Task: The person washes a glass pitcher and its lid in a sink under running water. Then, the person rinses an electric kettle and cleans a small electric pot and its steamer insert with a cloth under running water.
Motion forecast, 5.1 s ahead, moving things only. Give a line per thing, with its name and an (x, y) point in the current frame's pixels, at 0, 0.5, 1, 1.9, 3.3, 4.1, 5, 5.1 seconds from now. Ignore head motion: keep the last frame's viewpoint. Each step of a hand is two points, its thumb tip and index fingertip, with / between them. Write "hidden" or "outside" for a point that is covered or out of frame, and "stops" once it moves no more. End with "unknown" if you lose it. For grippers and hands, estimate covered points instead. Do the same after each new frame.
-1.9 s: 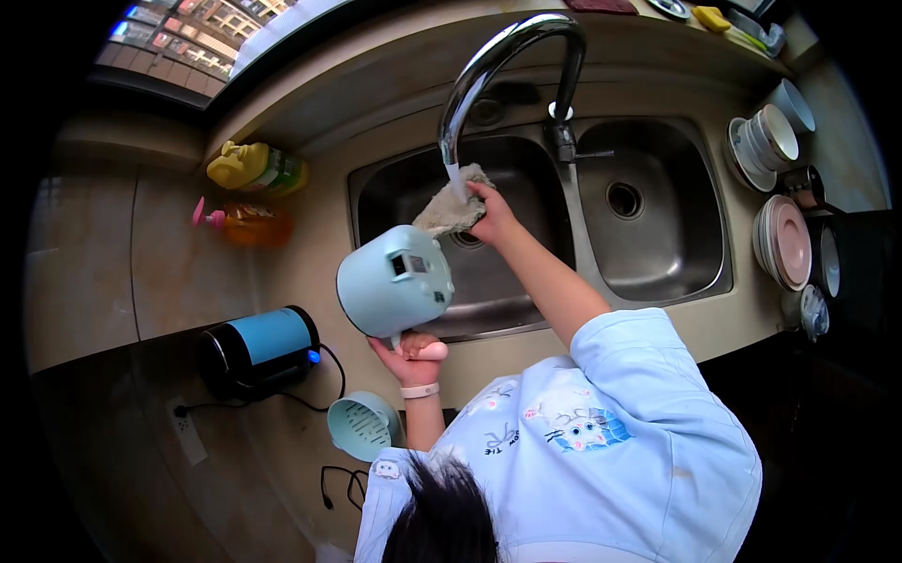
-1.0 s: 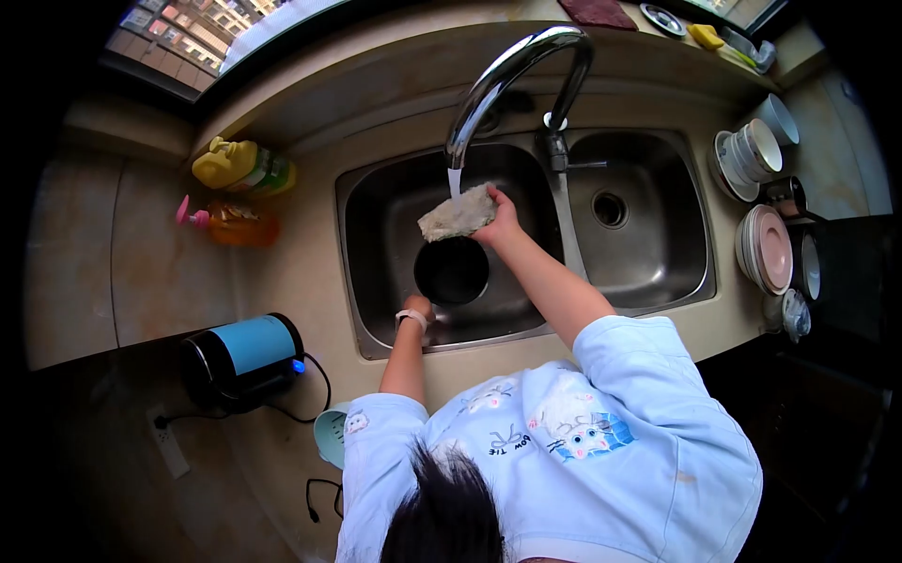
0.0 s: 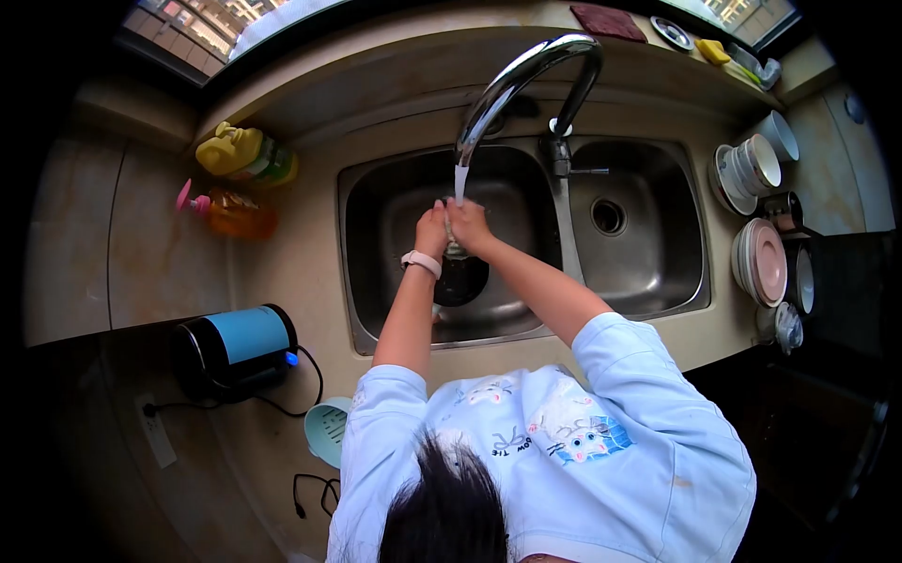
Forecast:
grey-white dishcloth: (454, 239) (465, 223) (450, 217) (447, 252) (304, 187) (257, 143) (570, 217) (593, 192)
left hand: (442, 201)/(449, 209) (455, 208)/(455, 205) (440, 208)/(436, 211) (428, 238)/(434, 228) (199, 164)/(201, 136) (221, 151)/(228, 131) (363, 247)/(363, 239) (437, 300)/(436, 303)
right hand: (448, 203)/(448, 210) (459, 200)/(452, 205) (464, 199)/(459, 193) (475, 253)/(472, 228) (309, 173)/(297, 174) (261, 134)/(250, 134) (589, 219)/(576, 208) (610, 195)/(595, 185)

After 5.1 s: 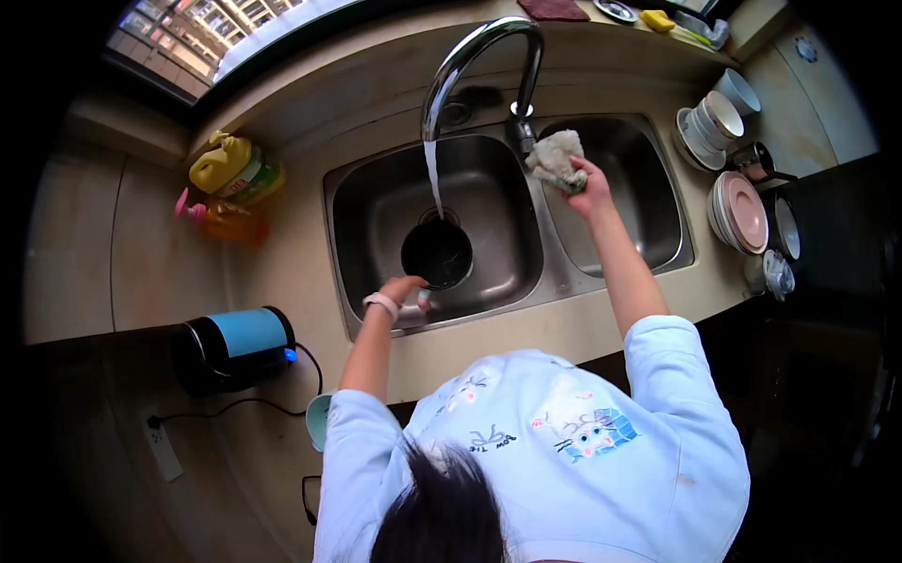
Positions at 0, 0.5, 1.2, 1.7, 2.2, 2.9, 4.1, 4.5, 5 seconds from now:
light blue electric pot: (437, 255) (437, 257) (414, 261) (446, 292) (466, 291) (468, 270) stops
grey-white dishcloth: (557, 160) (545, 127) (526, 208) (460, 315) (499, 300) (500, 276) hidden (458, 295) (464, 269)
left hand: (424, 280)/(423, 283) (423, 270)/(416, 272) (413, 299)/(387, 287) (468, 344)/(438, 351) (485, 339)/(458, 345) (478, 322)/(449, 323) (466, 311)/(445, 318) stops
right hand: (573, 161)/(558, 154) (562, 121)/(545, 117) (532, 211)/(524, 197) (485, 313)/(467, 305) (517, 305)/(502, 302) (514, 277)/(502, 276) (463, 264)/(462, 261) (468, 306)/(446, 291) (482, 280)/(472, 273)

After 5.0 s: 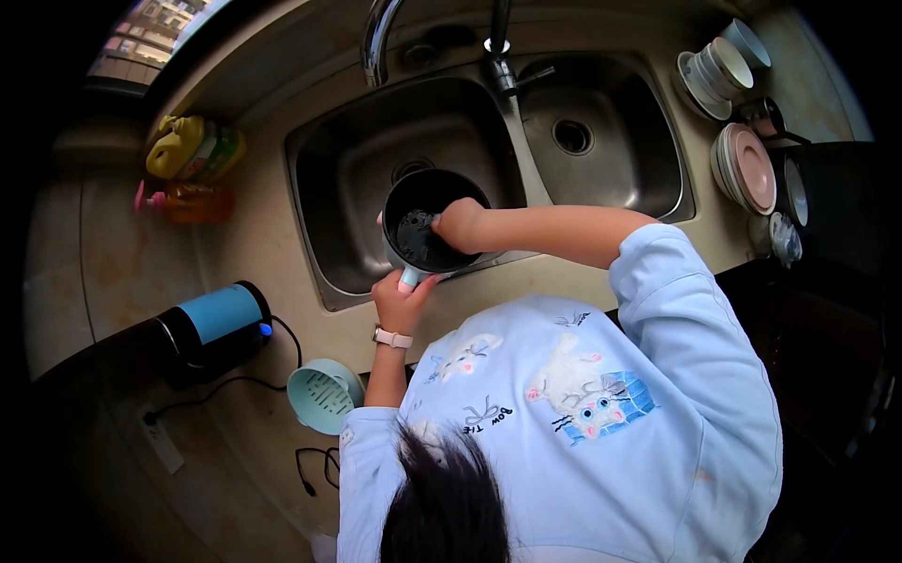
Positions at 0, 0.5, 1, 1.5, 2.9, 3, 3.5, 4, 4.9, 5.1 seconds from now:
light blue electric pot: (434, 222) (440, 216) (425, 223) (395, 202) (403, 210) (400, 211) (380, 209) (383, 210) (388, 196) (394, 207)
grey-white dishcloth: (435, 224) (435, 203) (434, 177) (446, 139) (441, 162) (432, 159) (421, 213) (377, 143) (463, 149) (459, 122)
left hand: (435, 275)/(417, 283) (447, 270)/(427, 276) (410, 243)/(403, 267) (363, 259)/(384, 275) (367, 264)/(393, 287) (364, 265)/(391, 289) (350, 266)/(378, 288) (359, 264)/(386, 278) (330, 256)/(365, 281) (335, 264)/(366, 289)
right hand: (456, 235)/(446, 228) (434, 215)/(419, 209) (438, 185)/(422, 163) (461, 152)/(445, 130) (448, 173)/(444, 159) (441, 171)/(436, 158) (422, 228)/(411, 214) (393, 152)/(384, 137) (467, 145)/(465, 134) (471, 124)/(461, 114)

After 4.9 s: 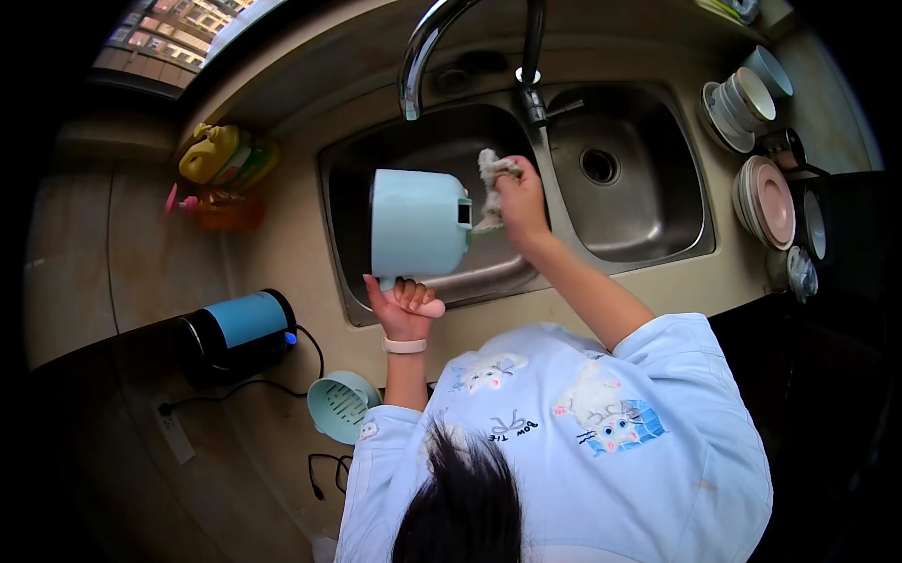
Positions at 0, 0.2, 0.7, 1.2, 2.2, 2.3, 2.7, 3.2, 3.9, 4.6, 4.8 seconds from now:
light blue electric pot: (419, 224) (424, 235) (420, 236) (404, 225) (400, 246) stops
grey-white dishcloth: (493, 183) (490, 155) (398, 211) (521, 196) (503, 223) (510, 200) (554, 125) (557, 133) (556, 133) (519, 106) (436, 185)
light blue slotted steamer insert: (342, 405) (342, 405) (342, 405) (342, 405) (342, 393) (333, 379) (415, 194) (437, 202) (423, 145) (427, 151) (441, 160)
left hand: (360, 278)/(393, 304) (365, 286)/(393, 311) (371, 282)/(393, 310) (401, 248)/(404, 258) (356, 425)/(348, 419) (354, 418)/(345, 399) (395, 230)/(398, 222) (417, 212)/(408, 220) (440, 173)/(438, 160) (436, 196)/(402, 174) (446, 207)/(406, 183)
right hand: (497, 179)/(495, 169) (501, 158)/(492, 147) (421, 238)/(396, 230) (524, 193)/(519, 176) (505, 212)/(491, 206) (511, 196)/(503, 179) (571, 129)/(563, 113) (572, 144)/(569, 125) (560, 138)/(559, 123) (535, 125)/(530, 105) (455, 193)/(441, 177)

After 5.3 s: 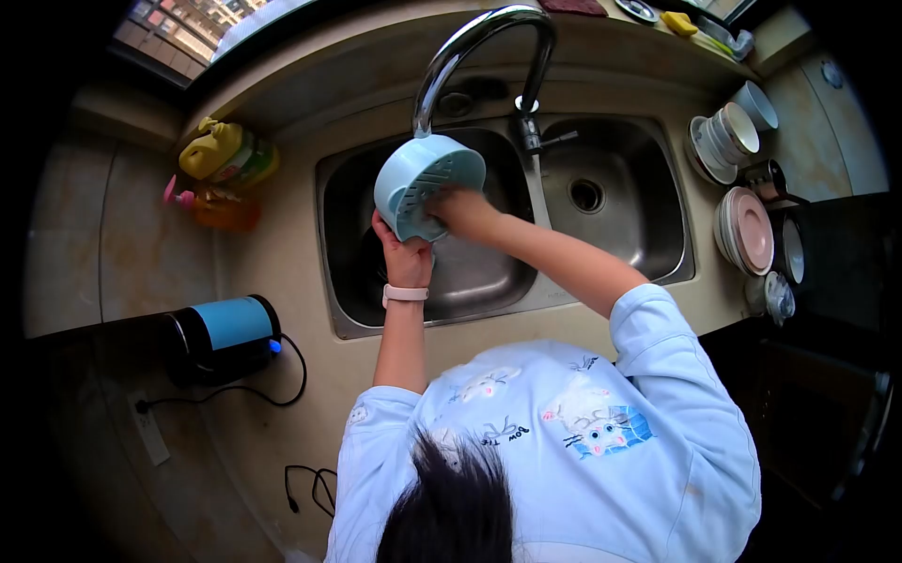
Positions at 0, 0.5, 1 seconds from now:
grey-white dishcloth: (434, 217) (462, 180) (437, 234)
light blue slotted steamer insert: (428, 187) (415, 194) (409, 212)
left hand: (426, 244)/(388, 203) (416, 249)/(379, 212) (405, 264)/(371, 231)
right hand: (441, 221)/(431, 213) (452, 204)/(451, 201) (455, 246)/(439, 242)

